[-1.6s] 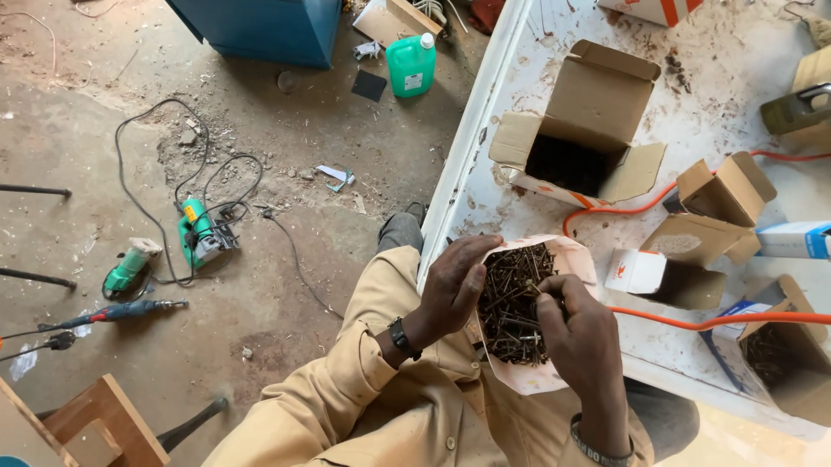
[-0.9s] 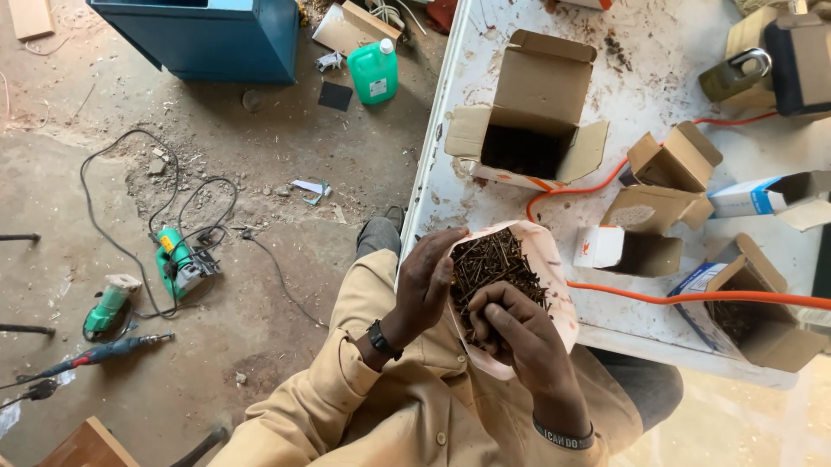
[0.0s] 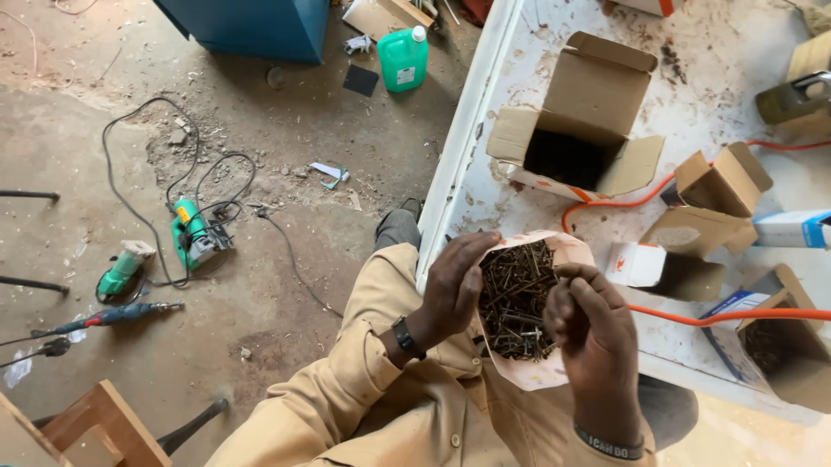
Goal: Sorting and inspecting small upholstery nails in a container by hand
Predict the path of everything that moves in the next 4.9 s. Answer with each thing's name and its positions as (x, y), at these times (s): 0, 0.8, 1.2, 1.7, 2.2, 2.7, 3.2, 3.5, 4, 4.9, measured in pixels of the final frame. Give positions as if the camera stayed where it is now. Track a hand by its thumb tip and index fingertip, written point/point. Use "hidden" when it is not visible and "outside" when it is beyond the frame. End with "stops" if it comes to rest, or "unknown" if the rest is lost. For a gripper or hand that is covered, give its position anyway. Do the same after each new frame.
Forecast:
white plastic container of nails: (535, 310) (528, 306) (536, 310) (543, 311) (552, 306) (546, 307) (538, 300) stops
left hand: (477, 264)/(497, 238) (473, 267)/(494, 236) (480, 303)/(505, 264) (493, 342)/(471, 301) (508, 350)/(479, 325) (489, 243)/(519, 213) (504, 251)/(535, 224) (507, 250)/(535, 224) (499, 222)/(529, 216) (503, 227)/(527, 219)
right hand: (572, 284)/(556, 271) (548, 289)/(546, 296) (639, 357)/(632, 331) (773, 277)/(735, 267) (699, 309)/(685, 295) (546, 297)/(548, 288) (558, 297)/(555, 283) (541, 285)/(543, 267) (559, 281)/(553, 275) (603, 305)/(607, 312)

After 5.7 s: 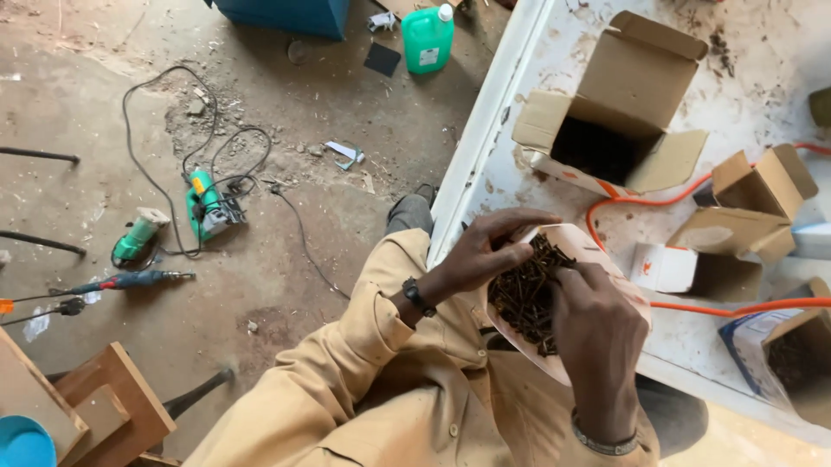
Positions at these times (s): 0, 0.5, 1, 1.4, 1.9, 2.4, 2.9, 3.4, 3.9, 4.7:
few small upholstery nails: hidden hidden hidden hidden hidden hidden hidden hidden (525, 337) (463, 243)
left hand: (533, 247)/(556, 219) (531, 246)/(552, 220) (532, 245)/(555, 220) (533, 246)/(556, 220) (534, 245)/(556, 220) (530, 242)/(552, 211) (530, 245)/(552, 216) (504, 233)/(541, 216) (472, 261)/(520, 241) (416, 205)/(491, 193)
right hand: (560, 278)/(559, 280) (573, 284)/(564, 270) (557, 284)/(552, 274) (561, 303)/(552, 293) (551, 283)/(551, 284) (540, 273)/(535, 271) (544, 271)/(535, 266) (548, 277)/(557, 269) (499, 306)/(501, 303) (535, 278)/(537, 265)

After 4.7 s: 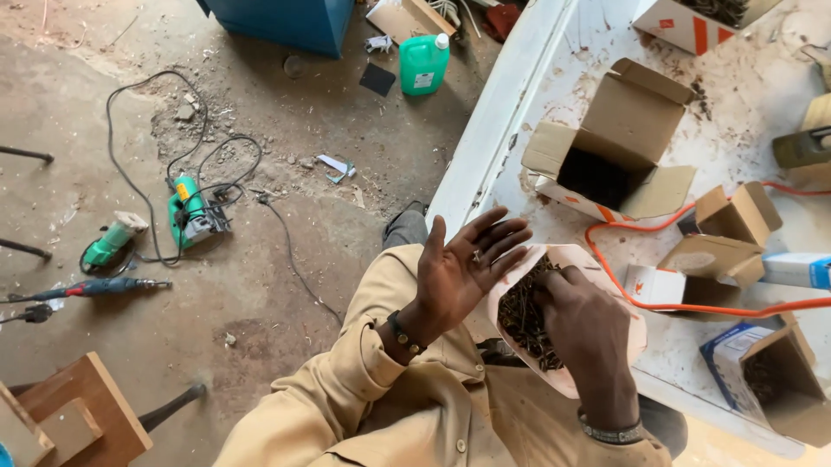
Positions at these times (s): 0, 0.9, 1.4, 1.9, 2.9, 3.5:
left hand: (433, 218)/(503, 210) (448, 217)/(505, 228) (449, 218)/(507, 228) (452, 219)/(507, 230) (449, 219)/(503, 227) (449, 222)/(500, 237)
right hand: (540, 291)/(541, 280) (532, 297)/(549, 288) (532, 290)/(543, 279) (539, 286)/(530, 273) (558, 285)/(555, 273) (609, 332)/(603, 324)

